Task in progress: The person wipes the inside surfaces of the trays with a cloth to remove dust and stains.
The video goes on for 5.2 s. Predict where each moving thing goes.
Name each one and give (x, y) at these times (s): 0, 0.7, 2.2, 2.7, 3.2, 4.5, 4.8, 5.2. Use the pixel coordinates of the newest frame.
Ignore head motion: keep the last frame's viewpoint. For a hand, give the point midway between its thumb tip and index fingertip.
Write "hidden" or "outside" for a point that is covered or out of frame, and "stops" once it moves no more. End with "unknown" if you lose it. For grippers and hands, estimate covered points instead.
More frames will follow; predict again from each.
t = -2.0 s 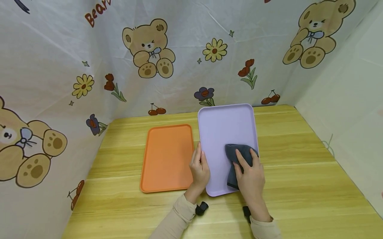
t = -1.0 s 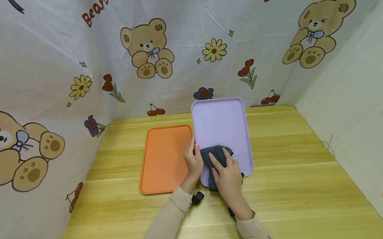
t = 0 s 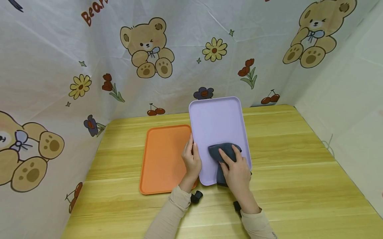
dark gray cloth: (225, 161) (233, 159) (217, 165) (216, 166) (223, 165) (232, 164) (229, 166) (223, 168)
right hand: (223, 157) (232, 153) (213, 163) (211, 165) (219, 163) (229, 159) (226, 161) (219, 165)

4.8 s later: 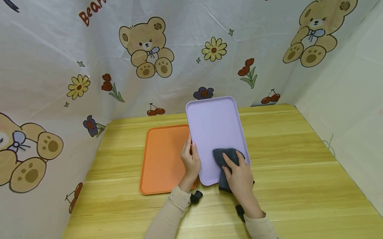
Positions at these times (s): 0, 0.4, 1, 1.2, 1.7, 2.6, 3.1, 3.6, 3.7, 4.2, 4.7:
dark gray cloth: (229, 166) (223, 168) (216, 171) (216, 171) (220, 171) (234, 169) (235, 170) (228, 172) (225, 173) (217, 177) (217, 180)
right hand: (226, 161) (219, 165) (210, 169) (211, 169) (216, 169) (231, 165) (231, 164) (225, 167) (222, 168) (212, 174) (211, 178)

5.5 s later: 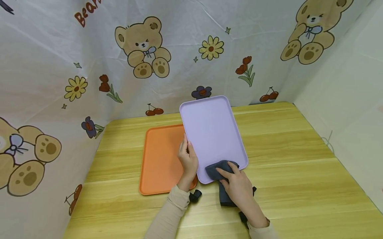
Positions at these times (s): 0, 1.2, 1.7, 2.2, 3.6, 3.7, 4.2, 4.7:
lavender plastic tray: (213, 138) (213, 141) (221, 145) (227, 147) stops
dark gray cloth: (225, 179) (250, 167) (261, 160) (255, 160) (247, 163) (247, 163) (243, 163) (241, 162)
left hand: (189, 139) (190, 138) (196, 138) (204, 138) (181, 139) (167, 140) (136, 153) (143, 156)
right hand: (221, 176) (247, 162) (260, 153) (255, 154) (247, 156) (247, 156) (243, 156) (242, 156)

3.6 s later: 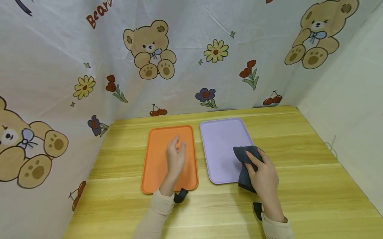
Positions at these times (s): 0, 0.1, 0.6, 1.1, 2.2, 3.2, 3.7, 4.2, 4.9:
orange plastic tray: (170, 159) (170, 159) (170, 159) (170, 159) (173, 157) (184, 147) (208, 141) stops
dark gray cloth: (250, 165) (249, 165) (245, 164) (244, 164) (241, 165) (241, 149) (234, 118) (230, 112) (225, 112)
left hand: (184, 139) (171, 139) (139, 152) (146, 155) (150, 156) (156, 142) (178, 134) (182, 136) (182, 137)
right hand: (249, 158) (249, 158) (246, 158) (244, 158) (242, 160) (242, 142) (234, 111) (230, 104) (223, 104)

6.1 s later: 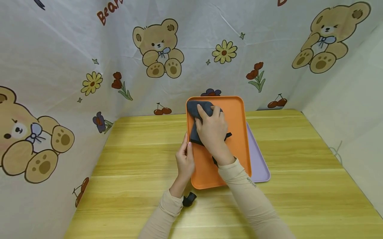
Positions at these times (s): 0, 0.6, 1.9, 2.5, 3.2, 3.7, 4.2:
dark gray cloth: (203, 119) (202, 120) (224, 121) (222, 122) (208, 126) (203, 129) (205, 130)
right hand: (200, 109) (200, 111) (227, 108) (226, 109) (210, 114) (200, 119) (203, 119)

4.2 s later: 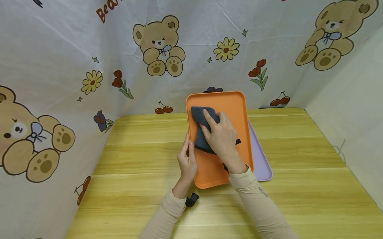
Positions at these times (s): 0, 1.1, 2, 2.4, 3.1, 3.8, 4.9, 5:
dark gray cloth: (206, 129) (228, 124) (223, 127) (215, 130) (203, 135) (212, 135) (231, 130) (231, 130)
right hand: (204, 117) (230, 110) (226, 114) (216, 116) (202, 125) (211, 123) (234, 117) (235, 117)

